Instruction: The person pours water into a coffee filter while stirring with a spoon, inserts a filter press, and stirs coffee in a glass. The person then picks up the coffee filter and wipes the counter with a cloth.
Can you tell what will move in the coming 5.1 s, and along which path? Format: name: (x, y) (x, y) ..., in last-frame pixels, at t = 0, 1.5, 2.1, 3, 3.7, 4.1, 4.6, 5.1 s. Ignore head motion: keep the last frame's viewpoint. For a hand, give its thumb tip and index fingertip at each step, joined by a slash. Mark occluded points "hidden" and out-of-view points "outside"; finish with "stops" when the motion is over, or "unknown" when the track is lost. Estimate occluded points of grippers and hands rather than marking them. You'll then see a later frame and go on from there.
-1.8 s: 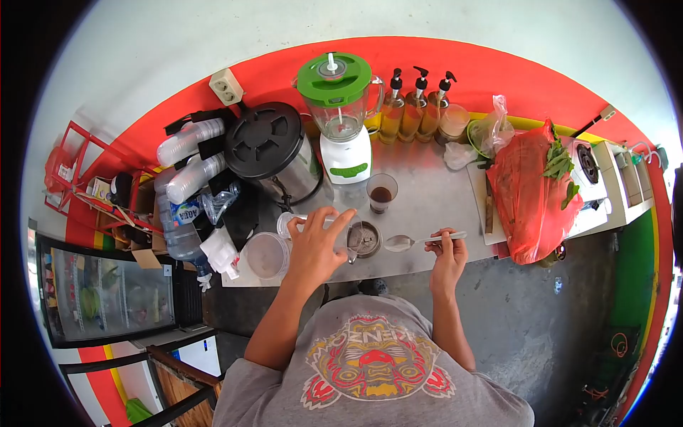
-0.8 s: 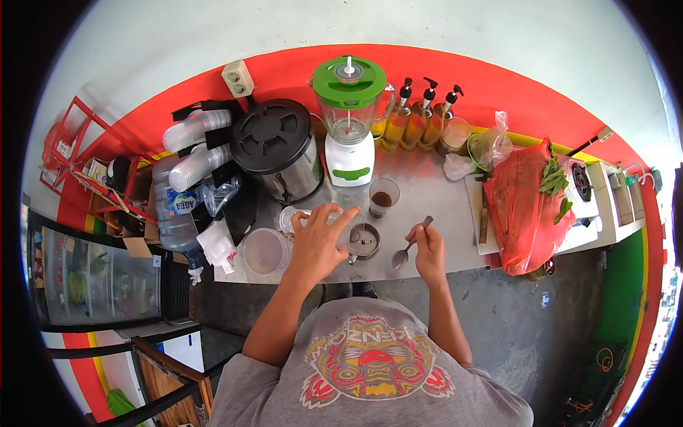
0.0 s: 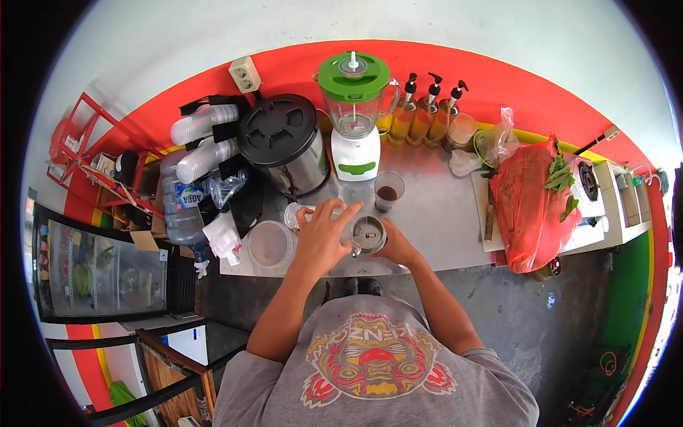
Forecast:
left hand: (344, 244)/(359, 206) (341, 243)/(357, 206) (342, 242)/(357, 205) (346, 244)/(352, 203) (342, 240)/(356, 203) (340, 238)/(354, 201) (340, 236)/(354, 201) (338, 233)/(350, 196)
right hand: (368, 259)/(367, 220) (361, 252)/(365, 224) (364, 255)/(369, 223) (410, 221)/(400, 219) (394, 232)/(393, 233) (395, 230)/(391, 232) (398, 228)/(395, 228) (399, 234)/(395, 231)

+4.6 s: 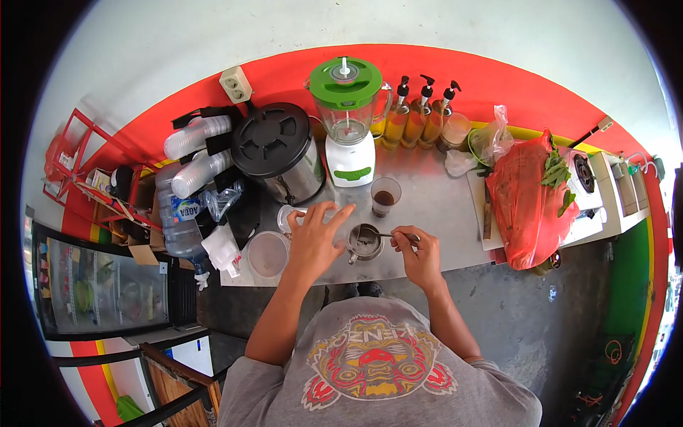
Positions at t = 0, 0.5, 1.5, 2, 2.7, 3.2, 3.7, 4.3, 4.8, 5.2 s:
clear plastic cup: (316, 223) (313, 219) (318, 223) (319, 221) (318, 219) (319, 216) (318, 213) (322, 210) (325, 208) (317, 211)
left hand: (339, 245)/(351, 209) (337, 242)/(347, 204) (342, 246)/(355, 208) (338, 245)/(357, 211) (335, 242)/(357, 209) (337, 240)/(359, 209) (334, 240)/(359, 210) (338, 240)/(366, 215) (339, 234)/(371, 221) (338, 238)/(360, 220)
right hand: (396, 234)/(394, 234) (398, 240)/(394, 237) (390, 249)/(389, 245) (394, 244)/(391, 240) (397, 239)/(394, 235) stops

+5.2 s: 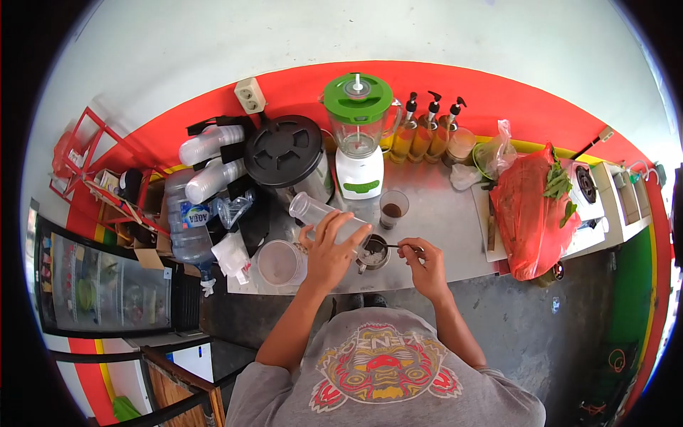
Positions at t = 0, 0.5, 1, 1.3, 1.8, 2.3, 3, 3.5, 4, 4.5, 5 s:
clear plastic cup: (329, 221) (338, 232) (326, 214) (323, 214) (288, 211) (265, 209) (275, 214) stops
metal spoon: (395, 246) (391, 243) (395, 248) (394, 246) (394, 243) (391, 240) (394, 241) (392, 241) (394, 241) (395, 242) (423, 244)
left hand: (348, 247)/(371, 230) (346, 245)/(331, 213) (342, 225)/(315, 205) (338, 221)/(309, 205) (305, 217)/(266, 194) (275, 214)/(244, 195) (281, 223)/(261, 198) (282, 224)/(262, 198) (280, 227)/(262, 200) (366, 257)/(363, 248) (369, 254)/(369, 248)

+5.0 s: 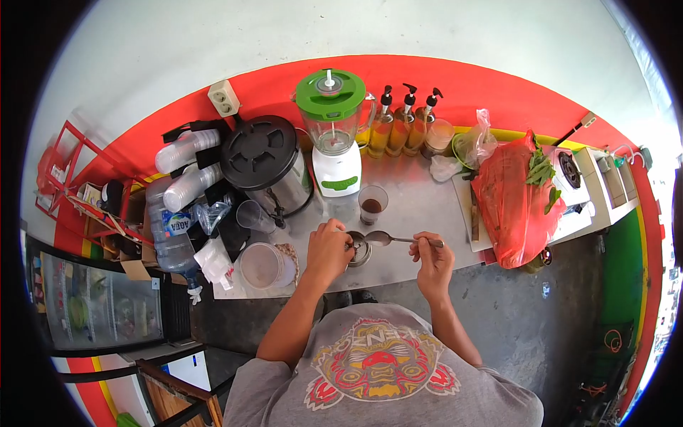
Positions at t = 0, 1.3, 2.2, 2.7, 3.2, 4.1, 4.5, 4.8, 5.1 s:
metal coffee filter: (355, 248) (352, 248) (350, 244) (353, 249) (352, 248) (352, 249) (352, 248) (352, 246) (335, 247)
left hand: (350, 252)/(350, 245) (357, 260)/(352, 235) (355, 261)/(344, 222) (357, 268)/(349, 229) (355, 266)/(345, 231) (358, 265)/(341, 223) (358, 269)/(345, 223) (358, 265)/(344, 225) (343, 265)/(325, 227)
right hand: (420, 238)/(413, 238) (422, 239)/(414, 238) (439, 237)/(429, 238) (434, 239)/(424, 239) unknown

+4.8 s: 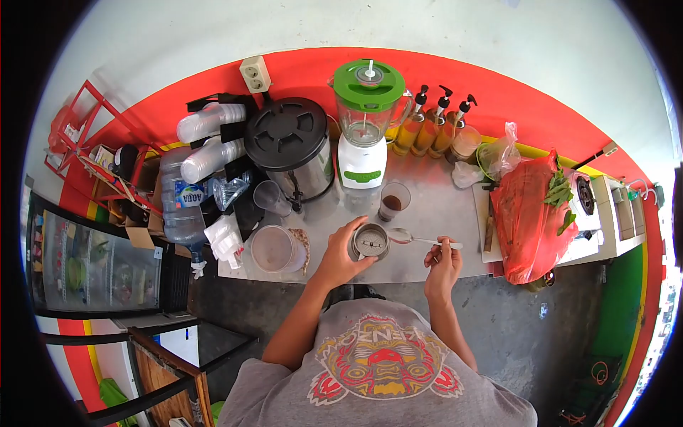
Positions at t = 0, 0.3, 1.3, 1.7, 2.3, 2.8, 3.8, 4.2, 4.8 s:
metal spoon: (425, 240) (411, 244) (360, 244) (373, 248) (372, 240) (369, 241) (365, 249) (367, 249) (363, 244)
metal coffee filter: (370, 240) (354, 240) (262, 250) stops
glass of coffee: (382, 252) (382, 252) (382, 252) (382, 252) (373, 243) (371, 247) (365, 256) stops
left hand: (374, 260)/(366, 219) (359, 259)/(347, 219) (274, 261)/(245, 243) (325, 267)/(314, 237) (374, 265)/(367, 220) (376, 260)/(366, 231) (369, 271)/(359, 238) (367, 273)/(360, 240) (363, 275)/(356, 239)
right hand: (448, 239)/(440, 240) (430, 242)/(423, 242) (360, 247)/(358, 245) (371, 249)/(373, 247) (373, 245)/(372, 241) (368, 246)/(368, 243) (363, 251)/(365, 251) (364, 254)/(367, 252) (358, 254)/(359, 251)

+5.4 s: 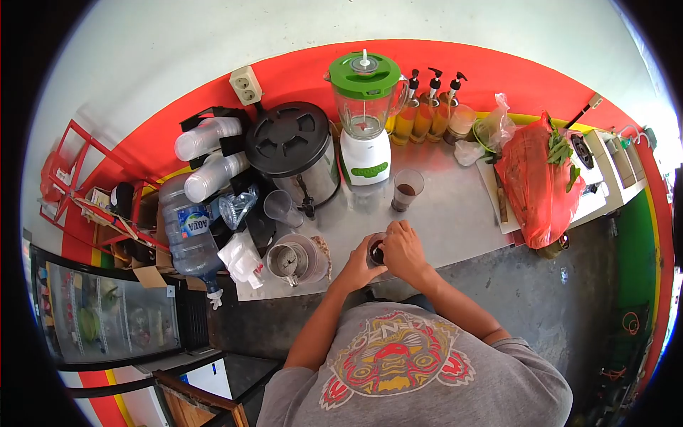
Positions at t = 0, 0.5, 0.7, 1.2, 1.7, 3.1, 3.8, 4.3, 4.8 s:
left hand: (387, 268)/(379, 235) (386, 266)/(376, 243) (384, 267)/(372, 243) (381, 269)/(367, 245) stops
right hand: (379, 246)/(381, 245) (374, 251)/(379, 248) (376, 248)/(382, 246) (377, 250)/(383, 247) (376, 248)/(381, 247) (375, 256)/(378, 249) (376, 257)/(379, 256) (379, 255)/(381, 257) (379, 261)/(379, 259)

